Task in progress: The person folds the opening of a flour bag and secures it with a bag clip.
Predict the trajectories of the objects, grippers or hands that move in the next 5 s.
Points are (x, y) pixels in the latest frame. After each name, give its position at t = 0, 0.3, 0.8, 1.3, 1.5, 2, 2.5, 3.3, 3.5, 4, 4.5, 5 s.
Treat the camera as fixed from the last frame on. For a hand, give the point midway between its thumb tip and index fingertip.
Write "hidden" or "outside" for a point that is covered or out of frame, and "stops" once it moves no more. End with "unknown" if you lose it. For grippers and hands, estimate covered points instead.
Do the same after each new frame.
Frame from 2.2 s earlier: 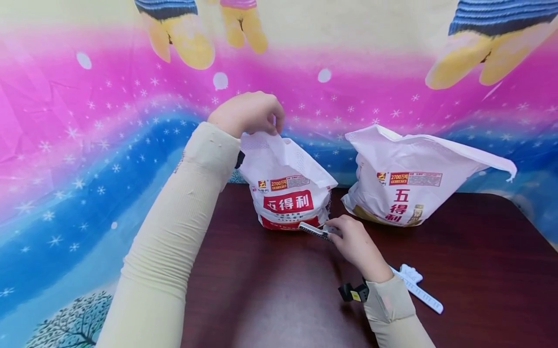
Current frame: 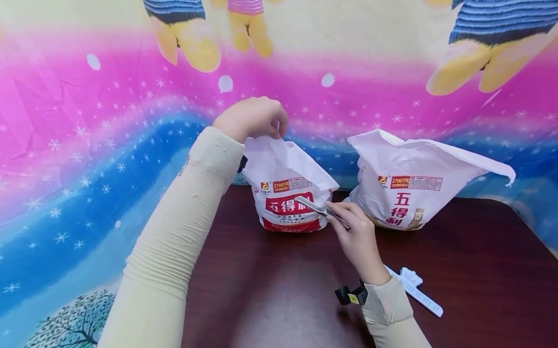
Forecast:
metal bag clip: (317, 208) (319, 205) (323, 195) (330, 189) (332, 186) (334, 177) (337, 173) (330, 161) (328, 161) (322, 163) stops
right hand: (330, 211) (331, 209) (336, 199) (344, 192) (346, 187) (350, 179) (352, 172) (345, 160) (344, 159) (338, 160) (334, 160) (332, 161)

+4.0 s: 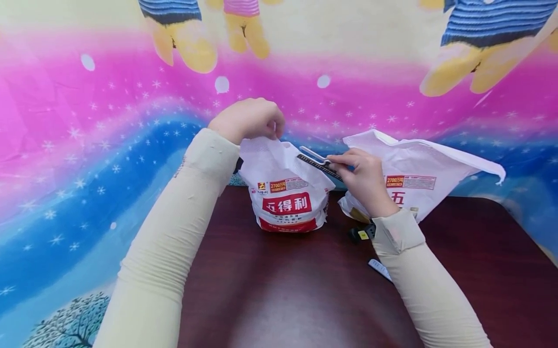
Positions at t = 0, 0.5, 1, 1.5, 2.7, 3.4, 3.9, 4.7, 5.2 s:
metal bag clip: (318, 163) (316, 163) (314, 164) (313, 166) (310, 169) stops
right hand: (333, 161) (330, 160) (328, 161) (325, 162) (319, 163) stops

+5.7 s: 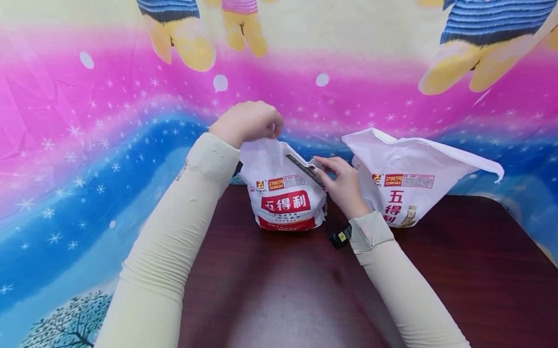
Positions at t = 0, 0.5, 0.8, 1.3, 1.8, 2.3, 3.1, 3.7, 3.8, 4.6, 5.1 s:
left hand: (279, 137) (279, 136) (279, 137) (279, 138) (281, 139) (281, 140) (290, 140) (307, 139) (310, 138) (339, 143) (358, 145)
right hand: (318, 163) (317, 165) (317, 165) (319, 167) (323, 170) (330, 175) (358, 181) (387, 179) (393, 179) (431, 180) (454, 177)

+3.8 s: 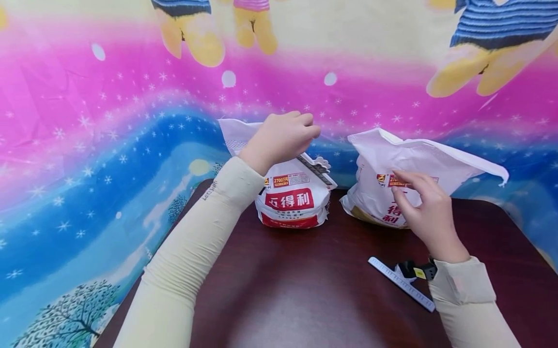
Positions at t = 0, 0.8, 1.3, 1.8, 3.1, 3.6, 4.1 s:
white flour bag with gold trim: (400, 174) (400, 174) (403, 182) (408, 184) stops
left hand: (318, 136) (346, 142) (366, 144) (391, 142) (414, 141) (426, 146) (438, 150)
right hand: (399, 180) (437, 181) (459, 179) (473, 175) (496, 151) (476, 155) (463, 159)

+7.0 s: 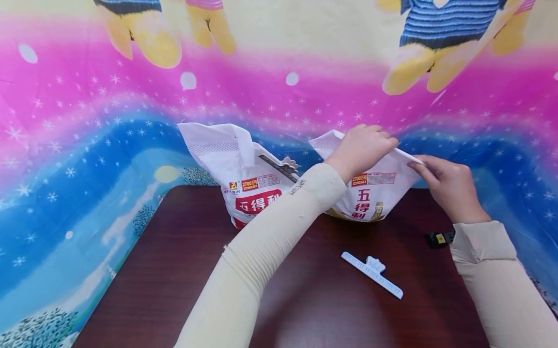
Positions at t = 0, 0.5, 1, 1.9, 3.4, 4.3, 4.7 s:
white flour bag with gold trim: (371, 181) (368, 181) (360, 185) (360, 185) (363, 185) stops
left hand: (395, 151) (391, 146) (381, 139) (380, 133) stops
right hand: (416, 164) (418, 165) (409, 164) (409, 165) (423, 174) (420, 202) (402, 216)

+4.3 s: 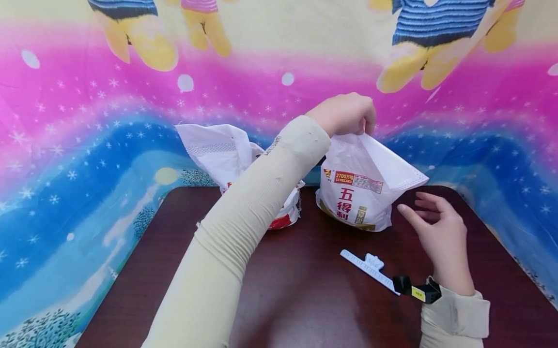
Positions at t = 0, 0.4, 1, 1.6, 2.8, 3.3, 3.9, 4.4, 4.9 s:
right hand: (416, 199) (398, 213) (378, 237) (373, 249) (373, 258) stops

